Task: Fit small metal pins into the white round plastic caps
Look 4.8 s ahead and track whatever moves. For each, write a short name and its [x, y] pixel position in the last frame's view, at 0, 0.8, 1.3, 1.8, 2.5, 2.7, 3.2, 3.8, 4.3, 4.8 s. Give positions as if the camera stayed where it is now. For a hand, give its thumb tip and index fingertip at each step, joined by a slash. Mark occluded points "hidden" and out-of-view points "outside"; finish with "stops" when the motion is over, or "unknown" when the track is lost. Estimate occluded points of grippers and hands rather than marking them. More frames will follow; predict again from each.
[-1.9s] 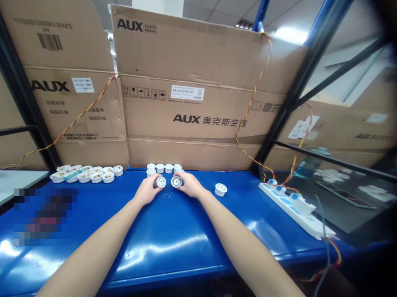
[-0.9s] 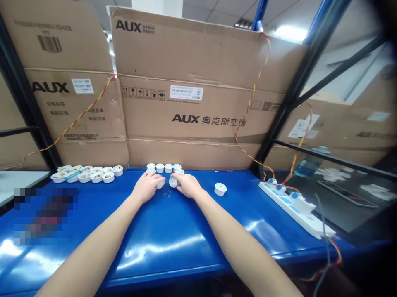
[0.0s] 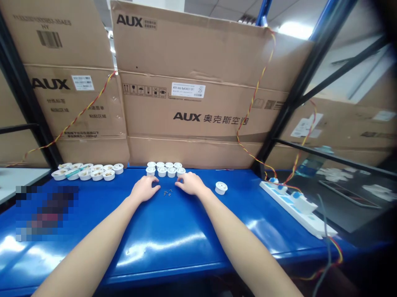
white round plastic cap: [221, 188] [186, 185] [179, 183] [176, 181] [194, 166] [194, 172] [190, 173] stops
left hand: [159, 185]/[159, 182] [159, 186]/[159, 185] [159, 187]/[159, 185] [159, 187]/[159, 184] [166, 189]/[169, 182] [177, 196]/[178, 184] [177, 196]/[178, 188] [175, 196]/[178, 191] [171, 193]/[175, 188] [170, 192]/[175, 190]
right hand: [176, 183]/[178, 183] [185, 193]/[179, 180] [178, 189]/[179, 180] [181, 185]/[171, 180] [189, 168]/[195, 164] [191, 174]/[196, 170] [190, 178]/[191, 168] [175, 182]/[178, 185] [175, 187]/[176, 188] [175, 187]/[176, 188]

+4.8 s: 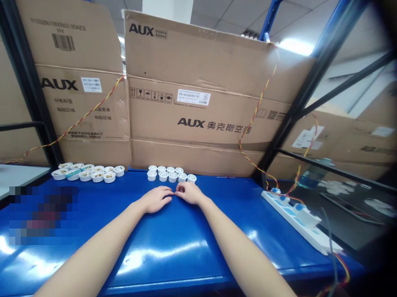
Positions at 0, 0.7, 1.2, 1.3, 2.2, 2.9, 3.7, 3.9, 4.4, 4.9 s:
white round plastic cap: [192, 178] [192, 178] [192, 178] [192, 178] [191, 178] [167, 185] [160, 183] [161, 187] hidden hidden
left hand: [172, 198]/[176, 195] [171, 198]/[176, 195] [171, 198]/[176, 195] [172, 198]/[176, 195] [171, 197]/[175, 193] [169, 189]/[171, 176] [165, 188]/[162, 179] [165, 191]/[164, 183] [166, 191]/[169, 190] [166, 191]/[166, 193]
right hand: [176, 193]/[177, 193] [177, 193]/[177, 193] [177, 193]/[177, 193] [177, 192]/[177, 193] [188, 178]/[190, 173] [166, 188]/[168, 180] [169, 192]/[169, 194] stops

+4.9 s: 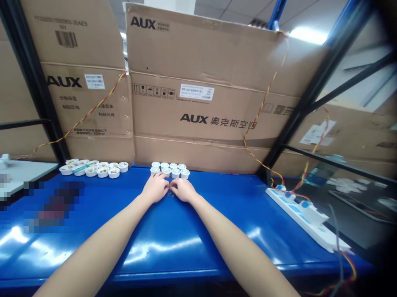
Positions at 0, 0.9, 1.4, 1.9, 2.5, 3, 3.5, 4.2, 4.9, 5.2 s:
white round plastic cap: hidden hidden [161, 183] [165, 179] [169, 179] [184, 183] [205, 184] stops
white round plastic cap: [154, 171] [154, 171] [154, 171] [154, 171] [154, 171] [155, 171] [161, 179] stops
left hand: [169, 186]/[169, 189] [169, 180]/[170, 182] [166, 188]/[162, 174] [165, 182]/[168, 175] [171, 183]/[171, 175] [162, 181]/[161, 169] [163, 183]/[158, 180] [164, 184]/[161, 179] [172, 183]/[172, 183] [169, 183]/[169, 175]
right hand: [171, 187]/[170, 189] [171, 181]/[170, 182] [173, 181]/[173, 182] [170, 178]/[170, 181] [173, 175]/[175, 176] [178, 187]/[183, 179] [179, 187]/[176, 187] [175, 191]/[173, 192] [173, 182]/[172, 186] [179, 176]/[179, 178]

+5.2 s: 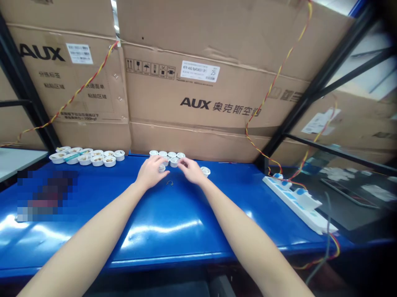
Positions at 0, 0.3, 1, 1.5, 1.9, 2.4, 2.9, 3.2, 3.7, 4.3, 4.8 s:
white round plastic cap: [161, 168] [160, 169] [163, 170] [163, 170] [164, 169] [168, 170] [168, 170] [168, 170] [170, 169] [200, 172] [201, 172]
right hand: [178, 164]/[178, 167] [183, 168]/[183, 170] [180, 171]/[179, 172] [174, 174]/[172, 174] [173, 171]/[173, 174] [171, 170]/[171, 172] [172, 169]/[173, 170] [173, 168]/[174, 170] [167, 172]/[171, 164] [195, 170]/[201, 167] [187, 168]/[186, 167]

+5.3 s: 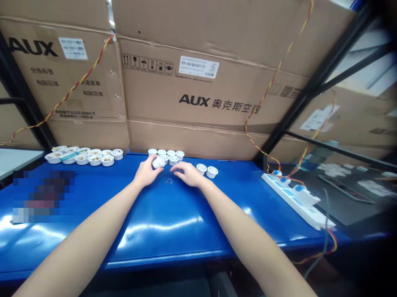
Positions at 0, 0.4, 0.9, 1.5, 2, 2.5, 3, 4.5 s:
white round plastic cap: [173, 160] [173, 160] [173, 160] [173, 160] [173, 160] [173, 160] hidden [165, 168]
white round plastic cap: [158, 163] [158, 164] [159, 164] [164, 166] [165, 168] [167, 168] [168, 166] [197, 168]
small metal pin: hidden hidden [169, 179] [169, 167] [169, 168] [170, 167] hidden hidden
left hand: [162, 168]/[161, 157] [162, 169]/[161, 159] [163, 169]/[162, 159] [165, 171]/[167, 162] [167, 173]/[169, 163] [169, 174]/[170, 164] [170, 172]/[171, 160] [165, 172]/[168, 163]
right hand: [174, 172]/[170, 172] [171, 179]/[167, 179] [172, 179]/[169, 179] [171, 168]/[171, 169] [170, 168]/[171, 169] [170, 167]/[171, 169] [169, 165]/[169, 161] [175, 169]/[168, 165]

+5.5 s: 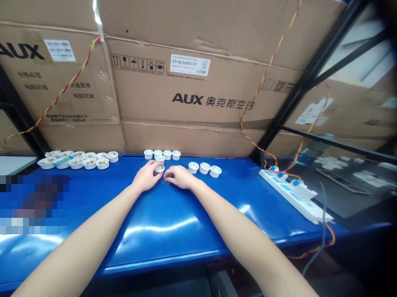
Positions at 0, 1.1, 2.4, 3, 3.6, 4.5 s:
white round plastic cap: [159, 169] [159, 171] [161, 169] [165, 169] [189, 164] [194, 167]
small metal pin: [164, 180] [165, 169] [165, 168] hidden hidden hidden
right hand: [166, 179]/[164, 180] [165, 169]/[165, 171] [166, 167]/[166, 169] [160, 176]/[161, 164] [186, 165]/[188, 163] [168, 173]/[166, 170]

